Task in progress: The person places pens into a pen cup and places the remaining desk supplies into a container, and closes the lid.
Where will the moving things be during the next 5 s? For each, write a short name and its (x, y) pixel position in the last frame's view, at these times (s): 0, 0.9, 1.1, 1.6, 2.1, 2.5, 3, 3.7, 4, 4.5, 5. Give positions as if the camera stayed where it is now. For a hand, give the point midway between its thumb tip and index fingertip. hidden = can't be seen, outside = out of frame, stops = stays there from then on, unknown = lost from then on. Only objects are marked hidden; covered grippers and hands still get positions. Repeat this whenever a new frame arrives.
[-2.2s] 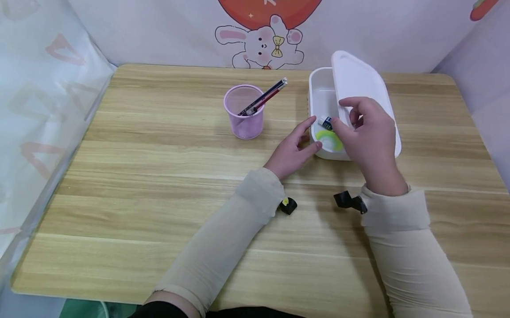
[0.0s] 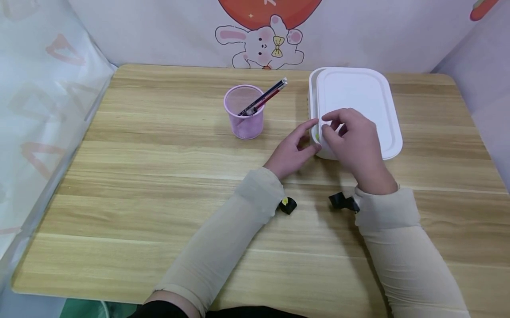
white plastic lid: (359, 110) (359, 110) (359, 110) (359, 110) (359, 110) (357, 111) (355, 111) (356, 110) (355, 109) (352, 108) (346, 108)
right hand: (329, 121) (402, 99) (419, 99) (419, 109) (401, 112) (390, 113) (389, 111) (389, 111) (389, 111) (386, 110) (381, 109)

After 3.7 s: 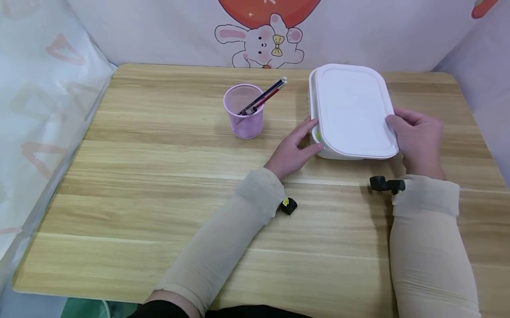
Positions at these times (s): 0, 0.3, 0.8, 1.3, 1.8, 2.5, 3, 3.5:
white plastic lid: (356, 109) (355, 108) (352, 107) (346, 107) stops

